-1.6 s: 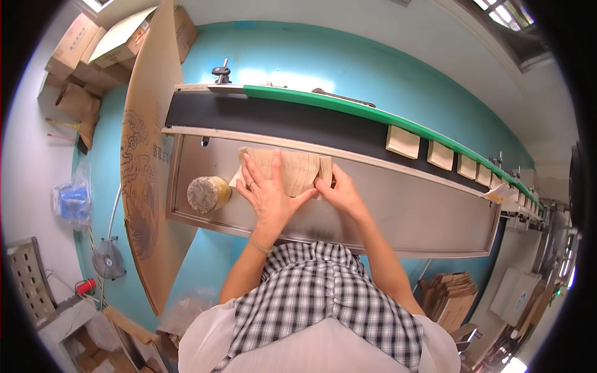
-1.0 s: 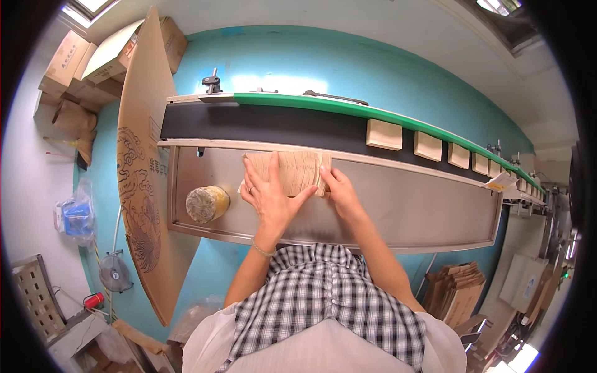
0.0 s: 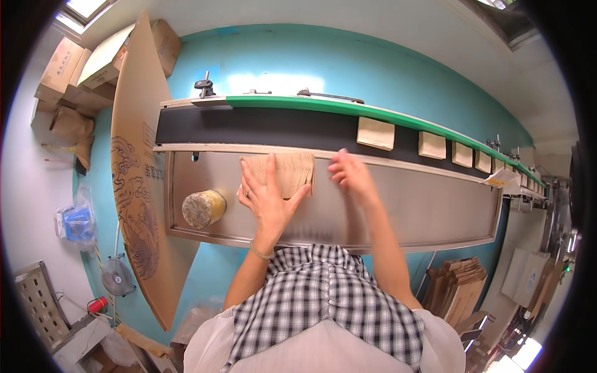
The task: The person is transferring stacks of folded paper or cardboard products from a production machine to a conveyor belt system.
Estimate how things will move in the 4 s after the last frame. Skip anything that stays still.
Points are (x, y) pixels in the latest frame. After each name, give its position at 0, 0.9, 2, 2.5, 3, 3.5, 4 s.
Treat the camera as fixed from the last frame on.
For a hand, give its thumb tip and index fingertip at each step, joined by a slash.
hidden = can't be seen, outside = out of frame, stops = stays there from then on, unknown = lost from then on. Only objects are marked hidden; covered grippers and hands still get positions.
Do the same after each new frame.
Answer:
short row of folded brown paper: (279, 174) (296, 173) (303, 172) (296, 172) (292, 174) (299, 176) (308, 175)
small folded paper bundle: hidden (319, 171) (436, 146) (436, 146) (436, 146) hidden hidden
small folded paper bundle: hidden hidden (324, 170) (349, 133) (383, 133) stops
small folded paper bundle: hidden hidden hidden hidden (327, 165) (379, 133) (379, 133)
small folded paper bundle: hidden hidden hidden hidden hidden (316, 174) (373, 132)
left hand: (306, 186)/(271, 154) (314, 187)/(287, 155) (312, 185)/(290, 155) (309, 183)/(280, 151) (310, 185)/(273, 155) (312, 186)/(282, 159) (312, 184)/(295, 161)
right hand: (339, 153)/(333, 162) (318, 166)/(318, 166) (327, 157)/(324, 157) (342, 150)/(335, 152) (327, 165)/(324, 166) (313, 174)/(310, 174) (314, 168)/(313, 165)

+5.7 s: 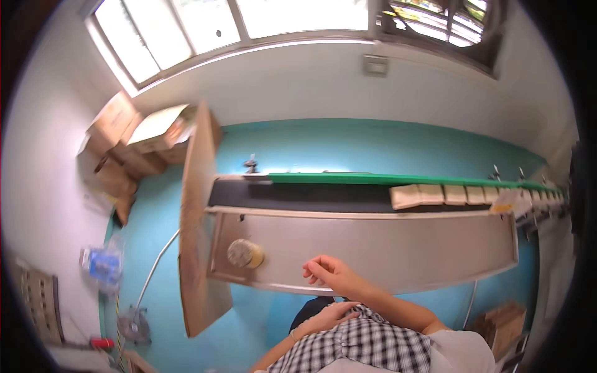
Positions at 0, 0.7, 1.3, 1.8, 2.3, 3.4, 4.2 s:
left hand: (357, 315)/(360, 302) (383, 334)/(380, 326) (332, 370)/(333, 356) outside outside outside unknown

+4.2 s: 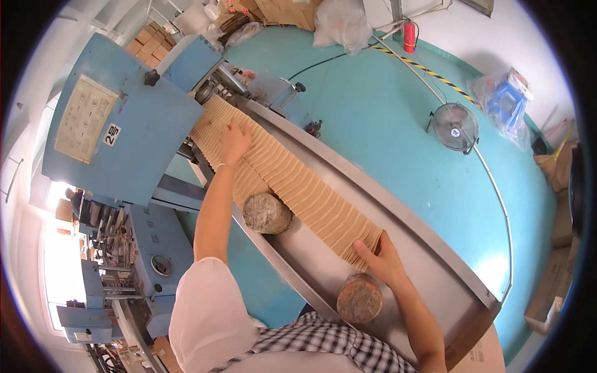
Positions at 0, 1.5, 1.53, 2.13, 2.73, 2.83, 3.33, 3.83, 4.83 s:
long row of folded brown paper: (303, 191) (417, 272) (419, 276) (426, 273) (417, 271) (416, 269) (395, 260) (406, 265) (412, 262)
brown cylindrical weight: (359, 298) (359, 298) (359, 298) (363, 292) (300, 195) (299, 169) (306, 151) (258, 134) (258, 134)
left hand: (248, 124)/(239, 119) (368, 253)/(348, 214) (369, 258)/(353, 220) (358, 240)/(352, 211) (368, 242)/(359, 212) (369, 239)/(360, 210) (371, 241)/(365, 214) (361, 243)/(357, 217) (369, 282)/(374, 235)
right hand: (357, 243)/(365, 233) (447, 328)/(476, 325) (453, 331)/(480, 332) (351, 312)/(344, 284) (304, 215)/(286, 173) (302, 185)/(284, 152) (293, 164)/(291, 146) (303, 182)/(305, 168) (430, 322)/(467, 296)

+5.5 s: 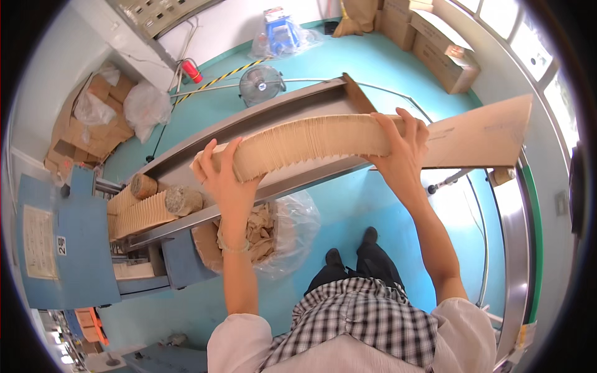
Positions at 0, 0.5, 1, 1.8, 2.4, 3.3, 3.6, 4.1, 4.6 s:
long row of folded brown paper: (312, 138) (460, 224) (510, 256) (508, 248) (517, 228) (515, 223) stops
small folded paper bundle: hidden hidden hidden hidden hidden (519, 267) (520, 268) (531, 267) (531, 267)
left hand: (261, 175)/(243, 142) (418, 227)/(434, 200) (499, 245)/(515, 231) (507, 208)/(501, 192) (517, 212)/(521, 200) (521, 264)/(524, 258) (522, 264)/(526, 256) (520, 263)/(523, 254) (521, 259)/(523, 251)
right hand: (367, 156)/(376, 120) (474, 255)/(496, 238) (503, 292)/(519, 288) (510, 301)/(504, 306) (523, 264)/(517, 269) stops

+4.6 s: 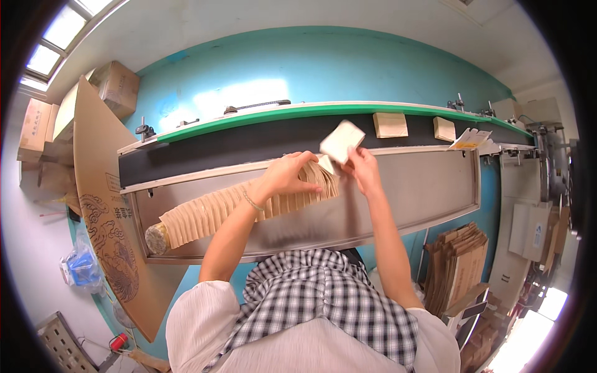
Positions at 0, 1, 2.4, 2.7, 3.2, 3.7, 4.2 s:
long row of folded brown paper: (243, 200) (234, 203) (229, 204) (226, 205) (223, 206) stops
small folded paper bundle: (341, 141) (400, 124) (400, 124) hidden hidden hidden hidden
small folded paper bundle: hidden hidden (264, 192) (316, 137) stops
small folded paper bundle: hidden hidden hidden hidden (305, 168) (343, 128) (343, 128)
small folded paper bundle: hidden hidden hidden hidden hidden (289, 189) (325, 127)
left hand: (319, 190)/(313, 162) (304, 196)/(302, 164) (290, 202)/(287, 169) (290, 200)/(286, 167) (282, 201)/(280, 169) (278, 204)/(274, 173) (270, 203)/(266, 166)
right hand: (345, 150)/(342, 155) (315, 174)/(316, 171) (305, 180)/(305, 180) (314, 152)/(312, 154) (308, 169)/(309, 167) (292, 186)/(293, 184) (272, 183)/(279, 179)

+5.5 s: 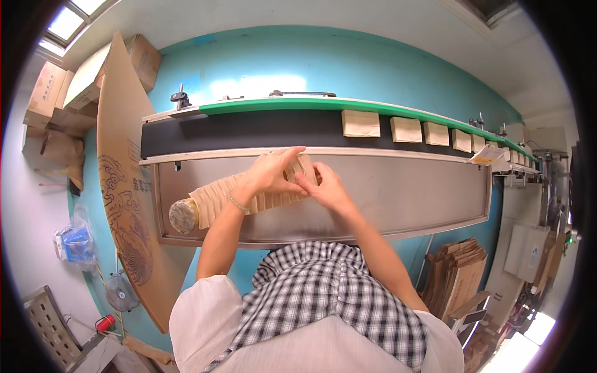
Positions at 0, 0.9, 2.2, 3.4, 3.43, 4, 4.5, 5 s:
long row of folded brown paper: (250, 190) (245, 189) (241, 192) (238, 194) (238, 195) (239, 194) (251, 185) (273, 178)
small folded paper bundle: hidden (304, 175) (397, 131) hidden hidden hidden hidden hidden
small folded paper bundle: hidden hidden (288, 181) (375, 126) (375, 126) (375, 126) hidden hidden
left hand: (304, 189)/(301, 155) (292, 192)/(286, 156) (277, 194)/(271, 161) (259, 194)/(245, 171) (256, 195)/(240, 174) (203, 221)/(193, 230) (229, 207)/(212, 206) (307, 185)/(261, 157)
right hand: (303, 169)/(308, 167) (304, 171)/(304, 172) (285, 177)/(289, 174) (272, 167)/(282, 162) (267, 173)/(280, 162) (286, 170)/(283, 155) (291, 165)/(297, 161) (306, 167)/(304, 165)

